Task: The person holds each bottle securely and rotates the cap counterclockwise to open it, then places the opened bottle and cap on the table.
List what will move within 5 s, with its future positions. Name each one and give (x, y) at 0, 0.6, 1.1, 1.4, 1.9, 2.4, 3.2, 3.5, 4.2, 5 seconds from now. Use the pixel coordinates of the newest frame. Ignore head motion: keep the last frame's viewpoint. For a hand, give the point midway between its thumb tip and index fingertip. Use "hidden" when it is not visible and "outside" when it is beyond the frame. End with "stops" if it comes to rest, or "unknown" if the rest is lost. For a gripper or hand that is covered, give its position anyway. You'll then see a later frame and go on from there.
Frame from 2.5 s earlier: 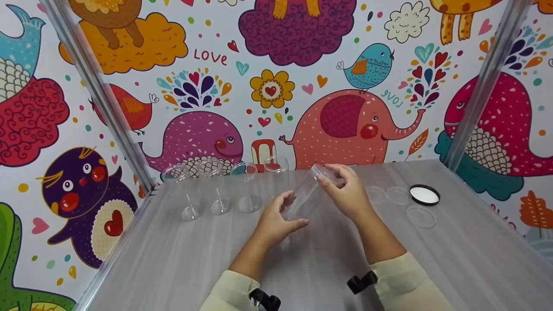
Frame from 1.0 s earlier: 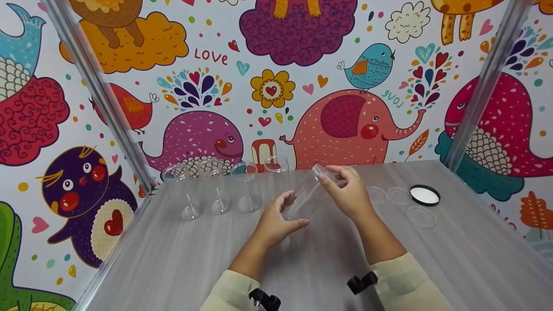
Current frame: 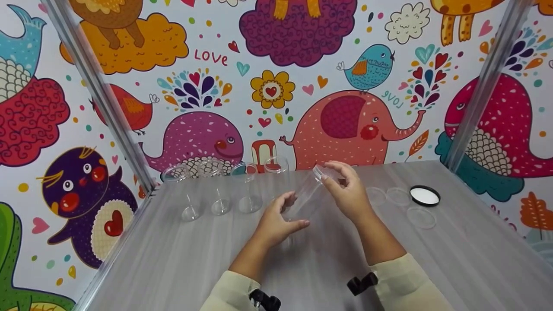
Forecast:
clear plastic screw cap: (324, 174) (326, 175) (324, 174) (324, 173) (326, 176) (327, 174) (343, 173) (359, 178) (378, 195) (390, 217)
left hand: (302, 210) (302, 210) (301, 210) (301, 210) (302, 210) (302, 210) (296, 208) (300, 207) (302, 205) (309, 200)
right hand: (323, 175) (321, 177) (323, 178) (324, 175) (320, 177) (322, 175) (338, 173) (353, 178) (377, 191) (393, 216)

